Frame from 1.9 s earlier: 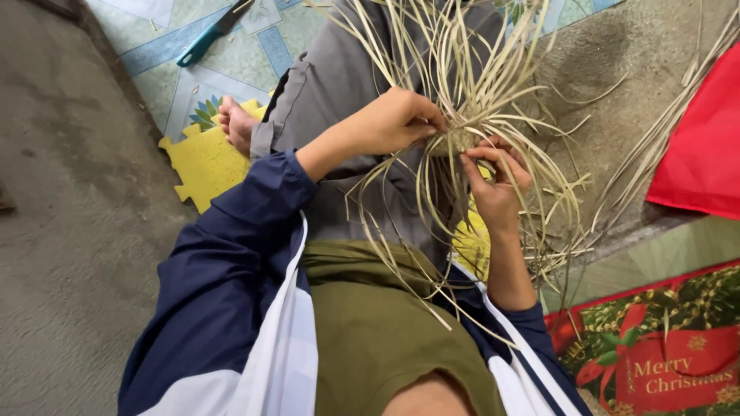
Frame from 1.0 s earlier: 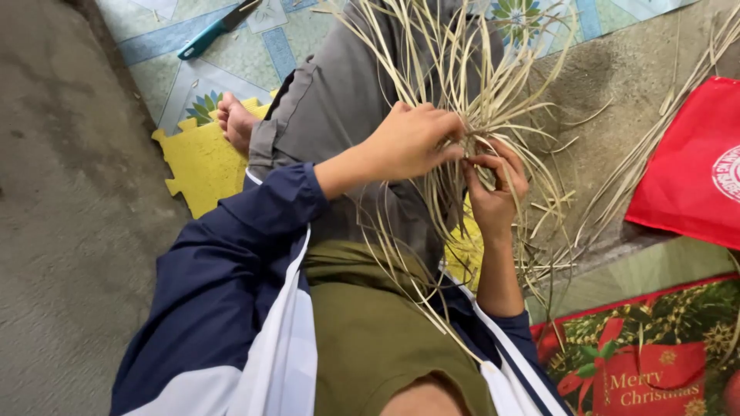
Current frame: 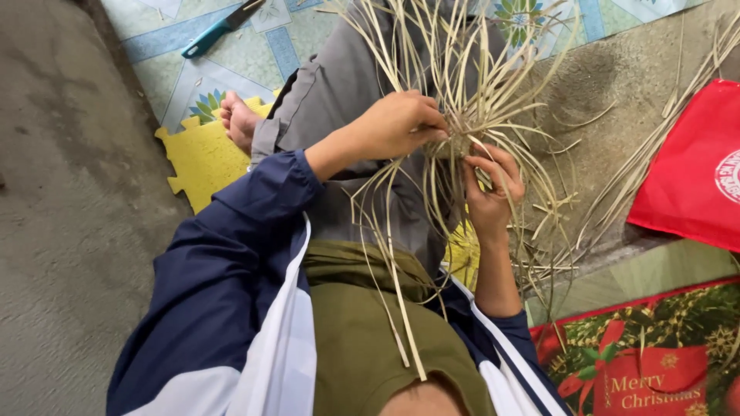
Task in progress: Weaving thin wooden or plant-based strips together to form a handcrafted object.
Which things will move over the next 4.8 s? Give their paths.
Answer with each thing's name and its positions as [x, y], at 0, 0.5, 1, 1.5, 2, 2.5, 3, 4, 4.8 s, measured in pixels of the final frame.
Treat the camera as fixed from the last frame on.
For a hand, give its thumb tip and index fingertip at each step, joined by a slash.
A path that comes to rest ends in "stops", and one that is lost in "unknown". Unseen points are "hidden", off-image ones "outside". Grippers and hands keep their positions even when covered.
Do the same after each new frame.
small woven basket with long loose strips: [459, 136] [446, 136] [483, 155] [475, 143] [469, 145] [459, 147] [473, 151] [461, 141] [466, 140]
left hand: [443, 139]/[441, 136] [431, 140]/[429, 142] [465, 147]/[460, 152] [437, 139]/[437, 141] [446, 150]/[445, 149] [450, 158]/[471, 111] [445, 163]/[453, 154] [455, 149]/[457, 136] [455, 157]/[447, 148]
right hand: [463, 158]/[467, 157] [472, 156]/[544, 119] [424, 238]/[421, 226] [417, 214]/[414, 203] [531, 155]/[588, 134] [469, 154]/[489, 132] [466, 130]/[459, 77] [464, 153]/[468, 135] [507, 138]/[507, 131]

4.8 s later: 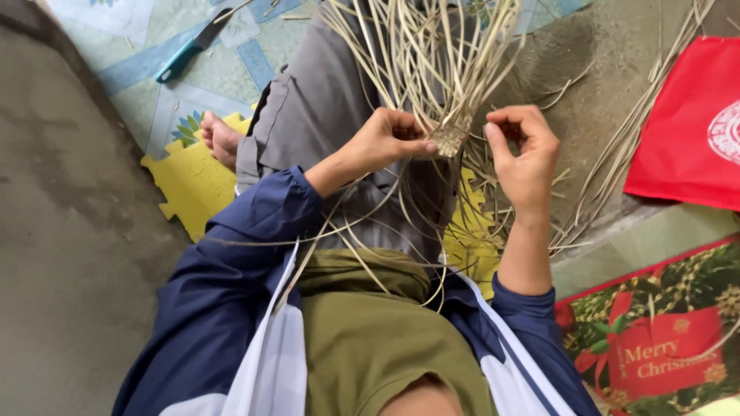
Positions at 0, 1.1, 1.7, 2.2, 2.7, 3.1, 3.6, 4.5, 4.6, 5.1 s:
left hand: [438, 153]/[429, 145] [423, 144]/[416, 137] [428, 144]/[411, 117] [455, 145]/[443, 134] [450, 149]/[444, 130] [461, 136]/[444, 135] [467, 136]/[446, 139] [445, 145]/[448, 133] [451, 148]/[450, 134] [448, 151]/[446, 130]
right hand: [487, 125]/[487, 119] [424, 152]/[467, 128] [426, 152]/[462, 134] [442, 148]/[464, 135] [462, 141]/[466, 126] [456, 141]/[460, 129] [456, 137]/[460, 128] [567, 155]/[581, 152] [506, 158]/[503, 154] [452, 154]/[467, 150]

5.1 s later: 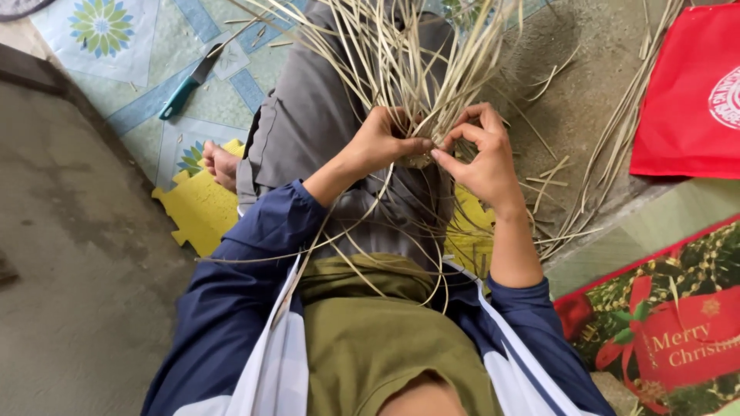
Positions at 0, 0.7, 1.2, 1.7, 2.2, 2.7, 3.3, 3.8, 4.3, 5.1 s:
left hand: [430, 152]/[426, 132] [426, 142]/[426, 133] [432, 159]/[427, 137] [432, 168]/[429, 130] [431, 162]/[425, 147] [427, 157]/[430, 144] [434, 163]/[430, 143] stops
right hand: [434, 154]/[447, 149] [733, 262]/[737, 231] [436, 156]/[442, 146] [430, 151]/[440, 148] [452, 151]/[469, 153] [608, 168]/[672, 166] [439, 147]/[445, 138] [432, 152]/[446, 148] [429, 152]/[440, 146] [432, 146]/[444, 141]

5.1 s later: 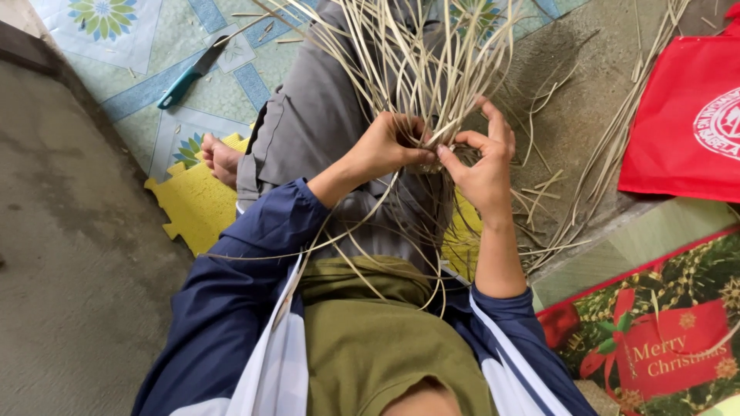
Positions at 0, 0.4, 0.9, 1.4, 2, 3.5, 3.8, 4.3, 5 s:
left hand: [439, 164]/[433, 147] [440, 158]/[431, 140] [433, 144]/[418, 123] [437, 152]/[435, 135] [430, 151]/[435, 137] [440, 169]/[439, 153] [439, 171]/[434, 150] stops
right hand: [437, 151]/[449, 148] [430, 149]/[440, 142] [403, 253]/[379, 242] [432, 146]/[446, 144] [618, 182]/[621, 179] [438, 167]/[450, 156] [434, 164]/[448, 159] [431, 159]/[441, 149] [426, 159]/[438, 154]

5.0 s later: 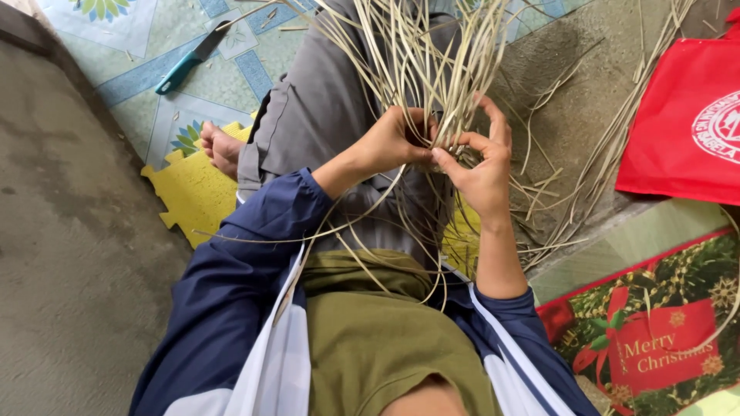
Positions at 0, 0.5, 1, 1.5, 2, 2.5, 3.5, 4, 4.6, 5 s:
left hand: [442, 168]/[440, 144] [438, 160]/[448, 133] [442, 170]/[443, 163] [439, 164]/[456, 146] [443, 164]/[458, 136] [443, 156]/[451, 139] [444, 125]/[441, 130] [440, 160]/[439, 142] [443, 163]/[446, 146] [444, 165]/[444, 146]
right hand: [431, 152]/[443, 147] [448, 107]/[445, 116] [488, 61]/[448, 88] [565, 84]/[568, 73] [456, 151]/[459, 136] [464, 171]/[475, 168] [565, 173]/[577, 168] [468, 130]/[469, 107] [448, 164]/[463, 151] [444, 152]/[457, 150]

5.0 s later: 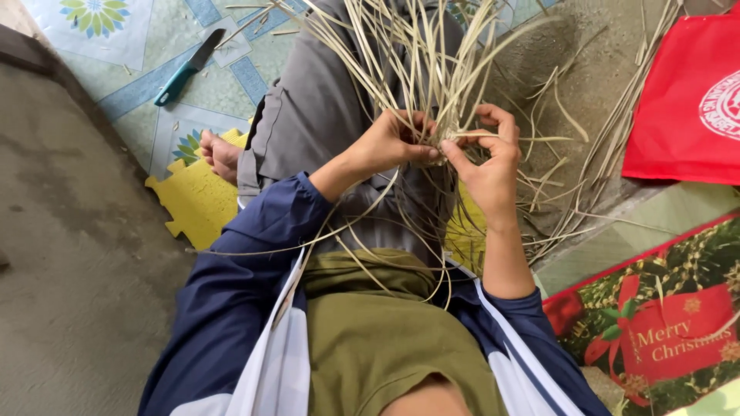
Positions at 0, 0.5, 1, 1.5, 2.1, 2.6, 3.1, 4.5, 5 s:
left hand: [440, 160]/[439, 140] [441, 158]/[435, 140] [443, 157]/[436, 138] [442, 143]/[435, 145] [437, 135]/[434, 136] [446, 149]/[438, 139] [434, 160]/[439, 134] [435, 119]/[428, 148] [432, 169]/[444, 154]
right hand: [439, 146]/[452, 144] [437, 149]/[445, 144] [439, 143]/[451, 141] [442, 135]/[449, 129] [479, 153]/[492, 152] [396, 210]/[391, 205] [427, 154]/[435, 145] [427, 142]/[438, 113] [531, 82]/[525, 101]

